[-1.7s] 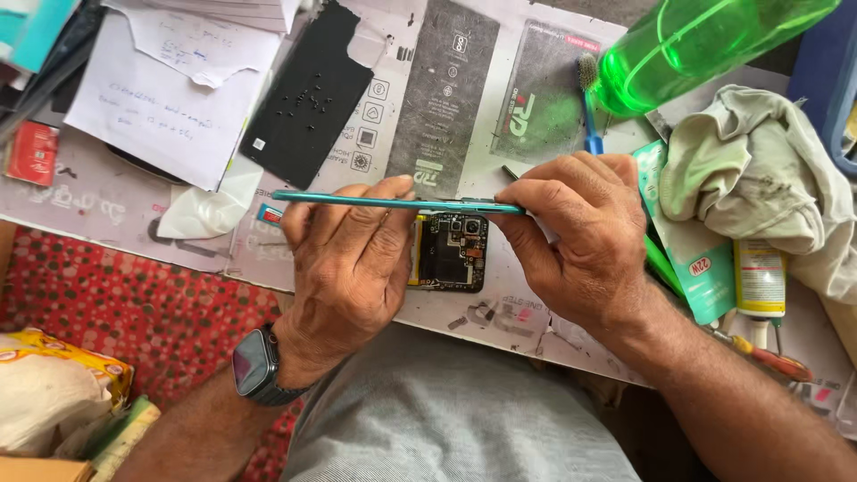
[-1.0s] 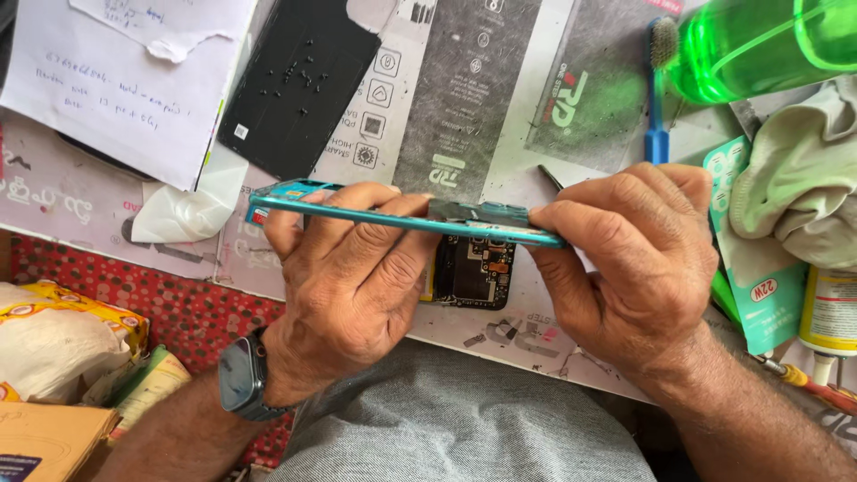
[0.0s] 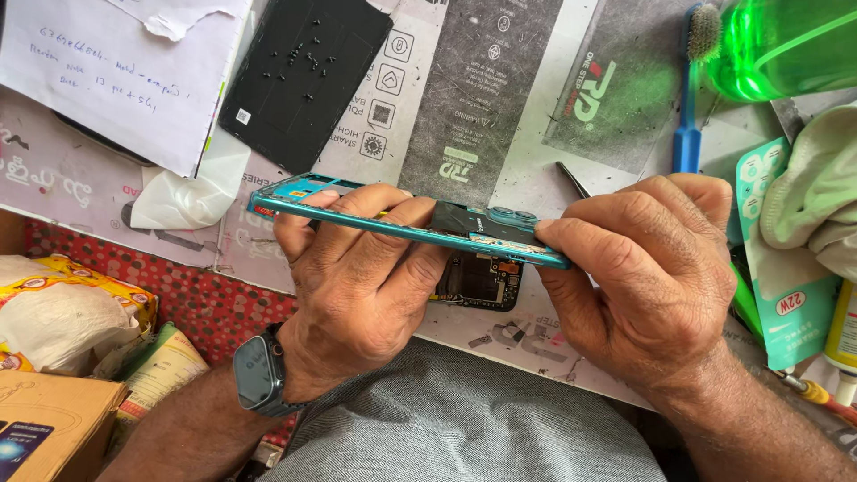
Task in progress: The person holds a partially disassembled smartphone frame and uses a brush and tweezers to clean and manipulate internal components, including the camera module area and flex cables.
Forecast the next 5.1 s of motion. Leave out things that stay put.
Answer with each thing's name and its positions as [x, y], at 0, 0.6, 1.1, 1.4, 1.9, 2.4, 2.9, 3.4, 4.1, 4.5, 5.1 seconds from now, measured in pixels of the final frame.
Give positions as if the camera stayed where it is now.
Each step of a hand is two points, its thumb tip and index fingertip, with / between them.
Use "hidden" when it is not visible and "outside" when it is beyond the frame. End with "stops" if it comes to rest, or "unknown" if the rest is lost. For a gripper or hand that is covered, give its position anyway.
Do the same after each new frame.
left hand: [435, 253]/[457, 219] [442, 246]/[451, 217] [438, 246]/[442, 219] [432, 248]/[447, 213] [433, 236]/[440, 207] [439, 239]/[443, 214] [434, 245]/[444, 211] [433, 249]/[445, 215] [433, 254]/[452, 219] [437, 251]/[453, 216] [441, 254]/[461, 220]
right hand: [522, 247]/[549, 230] [517, 256]/[546, 237] [513, 252]/[531, 234] [514, 249]/[528, 228] [520, 245]/[537, 224] stops

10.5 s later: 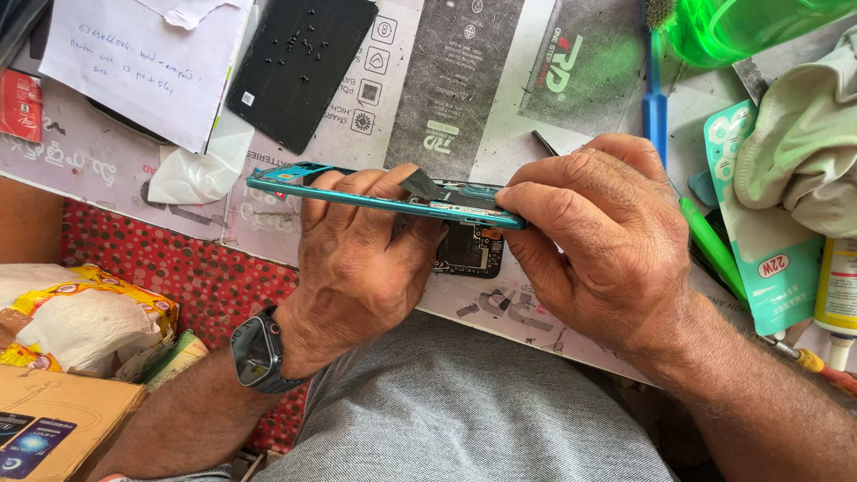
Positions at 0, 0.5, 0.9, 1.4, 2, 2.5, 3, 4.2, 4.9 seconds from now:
left hand: [438, 227]/[443, 191] [444, 231]/[443, 195] [445, 234]/[443, 195] [448, 247]/[436, 200] [455, 259]/[435, 201] [464, 259]/[439, 204] [466, 258]/[441, 199] [469, 255]/[442, 206] [472, 252]/[447, 206]

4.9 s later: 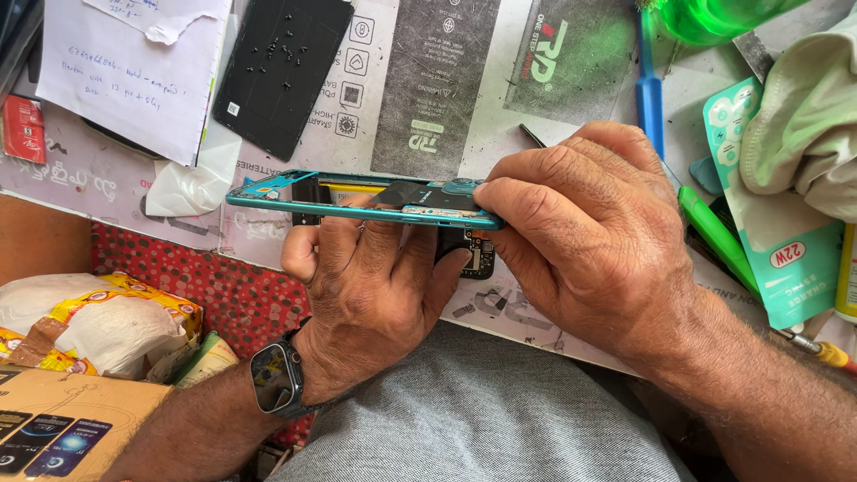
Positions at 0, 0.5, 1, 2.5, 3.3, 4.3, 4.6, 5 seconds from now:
left hand: [461, 253]/[431, 207] [461, 252]/[428, 207] [461, 254]/[432, 216] [482, 262]/[436, 220] stops

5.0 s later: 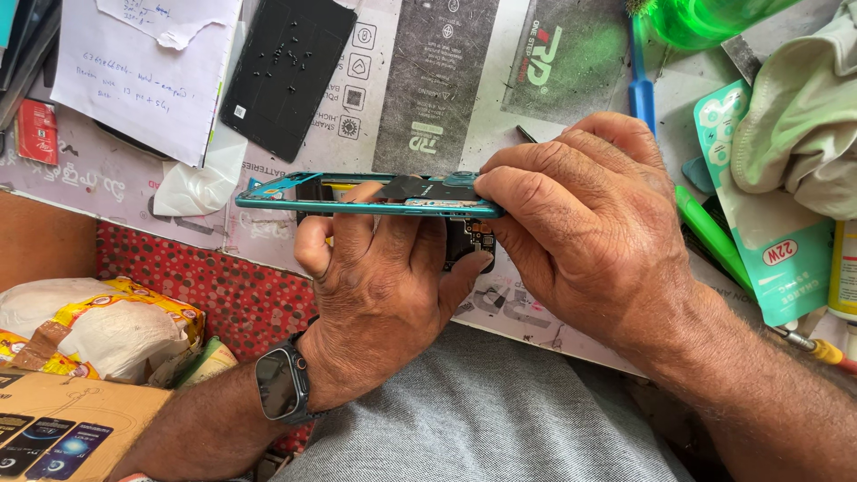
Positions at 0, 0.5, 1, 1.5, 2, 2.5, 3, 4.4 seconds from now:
phone body with exposed circuit board: [451, 237] [451, 237] [451, 237] [451, 237] [451, 237] [449, 241] [374, 221] [349, 233]
left hand: [483, 258]/[436, 219] [482, 255]/[439, 212] [482, 259]/[437, 213] [481, 256]/[437, 215] [478, 259]/[444, 217] [502, 274]/[443, 213] [461, 281]/[412, 206] [406, 239]/[421, 190]
right hand: [481, 210]/[488, 184] [484, 210]/[494, 184] [490, 215]/[496, 184] [490, 215]/[496, 185] [489, 211]/[496, 185] [492, 212]/[494, 188] [484, 226]/[497, 199] [472, 222]/[487, 206]

